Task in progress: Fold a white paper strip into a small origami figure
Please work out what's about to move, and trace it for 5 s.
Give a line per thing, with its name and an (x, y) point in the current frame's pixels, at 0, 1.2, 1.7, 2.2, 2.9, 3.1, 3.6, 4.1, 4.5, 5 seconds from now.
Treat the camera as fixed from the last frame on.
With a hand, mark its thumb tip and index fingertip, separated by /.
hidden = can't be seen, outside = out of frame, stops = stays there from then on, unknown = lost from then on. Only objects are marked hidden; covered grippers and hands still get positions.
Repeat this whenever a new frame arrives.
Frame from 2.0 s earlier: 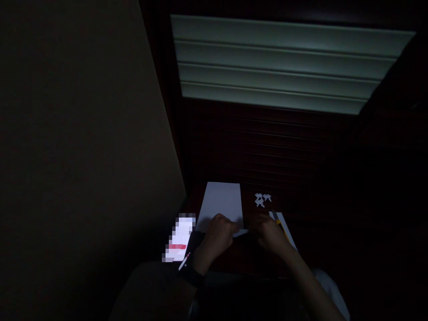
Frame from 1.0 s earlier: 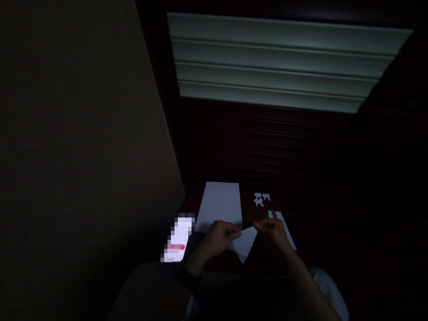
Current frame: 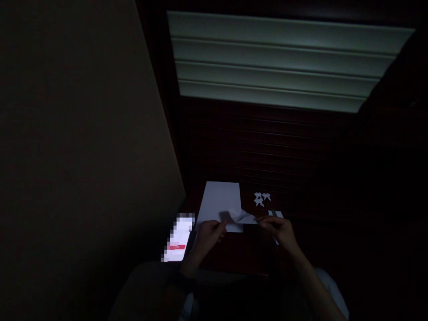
creased white paper strip: (241, 218) (235, 224) (237, 227) (233, 223) (239, 230) (235, 238) (236, 243) (236, 249) (233, 254) (234, 256)
left hand: (227, 223)/(230, 233) (235, 232)/(239, 233) (236, 235)/(240, 237) (232, 231)/(234, 228) (228, 229)/(229, 222) (235, 234)/(235, 228) (234, 235)/(238, 233) (238, 239)/(240, 235) (235, 241)/(237, 236) (239, 243)/(239, 241)
right hand: (263, 224)/(262, 224) (252, 236)/(248, 219) (253, 234)/(245, 222) (255, 238)/(245, 238) (255, 230)/(253, 226) (251, 233)/(248, 228) (252, 234)/(250, 222) (250, 239)/(246, 229) (251, 240)/(248, 237) (250, 239)/(247, 239)

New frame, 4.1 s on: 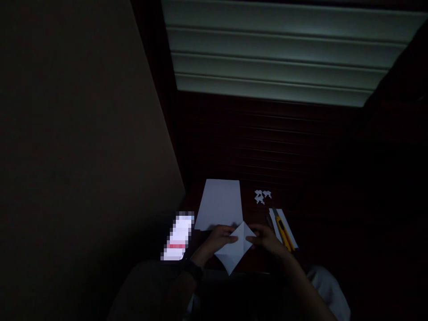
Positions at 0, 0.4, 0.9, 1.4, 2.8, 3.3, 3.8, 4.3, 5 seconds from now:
creased white paper strip: (235, 248) (232, 253) (234, 256) (233, 260) (240, 239) (240, 239) (239, 244) (241, 241) (238, 250)
left hand: (238, 238)/(240, 234) (235, 240)/(237, 235) (239, 242)/(239, 239) (241, 244)/(242, 246) (238, 235)/(239, 227) (234, 234)/(236, 239) (234, 237)/(237, 241) (235, 238)/(237, 238) (236, 240)/(238, 235)
right hand: (250, 238)/(246, 228) (251, 239)/(248, 236) (250, 238)/(248, 238) (248, 241)/(248, 247) (246, 233)/(245, 232) (248, 237)/(246, 236) (247, 240)/(247, 244) (250, 236)/(247, 238) (246, 237)/(247, 234)

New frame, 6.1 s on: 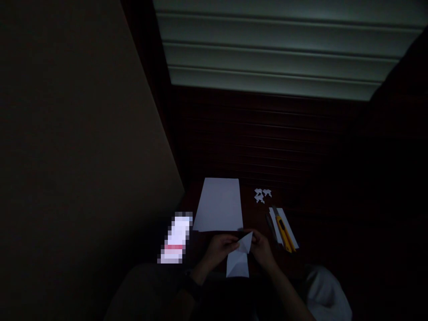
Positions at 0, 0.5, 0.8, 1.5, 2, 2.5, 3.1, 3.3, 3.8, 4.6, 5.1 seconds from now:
creased white paper strip: (239, 257) (239, 258) (241, 262) (241, 261) (241, 261) (242, 255) (242, 261) (244, 256) (243, 257) (244, 247) (244, 255)
right hand: (246, 242)/(245, 230) (248, 239)/(245, 236) (247, 240)/(243, 238) (245, 241)/(241, 239) (243, 243)/(240, 242) (246, 239)/(242, 242) (243, 240)/(242, 243) (247, 237)/(246, 239) (246, 236)/(246, 237) (253, 234)/(251, 232) (248, 237)/(243, 239)

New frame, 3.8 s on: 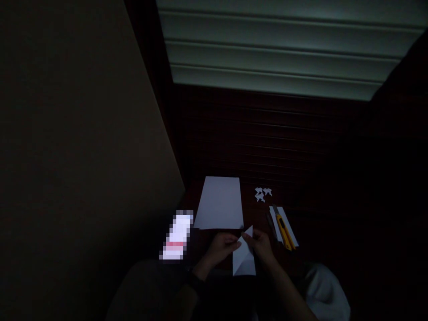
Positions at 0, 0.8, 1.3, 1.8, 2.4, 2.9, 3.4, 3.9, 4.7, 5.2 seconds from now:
creased white paper strip: (243, 254) (245, 245) (244, 252) (243, 253) (242, 254) (242, 255) (244, 251) (244, 252) (243, 249) (238, 255)
left hand: (239, 243)/(240, 242) (237, 241)/(240, 235) (238, 240)/(239, 242) (237, 240)/(238, 242) (240, 245)/(239, 242) (240, 244)/(240, 243) (239, 246)/(236, 241) (238, 240)/(238, 243) (239, 243)/(241, 237) (237, 239)/(241, 233)
right hand: (247, 233)/(246, 235) (254, 232)/(252, 230) (249, 234)/(243, 237) (247, 235)/(243, 241) (246, 240)/(245, 245) (244, 242)/(243, 242) (243, 241)/(242, 238) (245, 233)/(242, 238) (243, 235)/(242, 235) (242, 239)/(242, 234)

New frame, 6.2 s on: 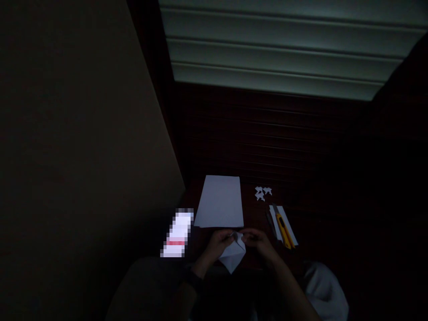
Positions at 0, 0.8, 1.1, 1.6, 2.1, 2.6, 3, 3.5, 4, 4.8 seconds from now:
creased white paper strip: (233, 252) (229, 259) (229, 259) (229, 260) (231, 256) (231, 254) (231, 254) (232, 254) (234, 252) (236, 256)
left hand: (236, 237)/(238, 236) (235, 245)/(238, 240) (234, 245)/(238, 241) (235, 245)/(239, 241) (234, 240)/(238, 237) (232, 244)/(238, 235) (236, 239)/(238, 235) (235, 238)/(237, 234) (235, 236)/(236, 238) (239, 242)/(239, 238)
right hand: (245, 239)/(241, 233) (246, 244)/(243, 239) (245, 244)/(242, 241) (242, 246)/(242, 245) (243, 235)/(243, 245) (242, 241)/(241, 245) (241, 240)/(240, 242) (240, 243)/(242, 244) (242, 239)/(241, 242) (241, 238)/(244, 245)

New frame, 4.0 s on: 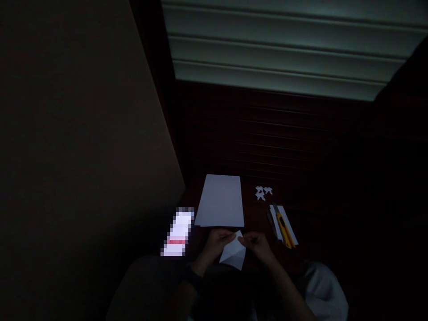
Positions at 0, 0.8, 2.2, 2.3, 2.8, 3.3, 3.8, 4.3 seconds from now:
creased white paper strip: (234, 251) (236, 255) (237, 260) (236, 261) (237, 245) (243, 245) (242, 244) (240, 238)
left hand: (235, 236)/(236, 238) (239, 241)/(240, 237) (238, 247)/(237, 237) (237, 246)/(236, 236) (235, 233)/(233, 231) (237, 237)/(235, 237) (236, 236)/(234, 235) (237, 238)/(236, 227)
right hand: (242, 239)/(241, 241) (242, 237)/(244, 244) (241, 241)/(238, 241) (241, 240)/(237, 240) (241, 233)/(241, 237) (245, 230)/(244, 232) (244, 230)/(243, 230) (246, 231)/(247, 224)

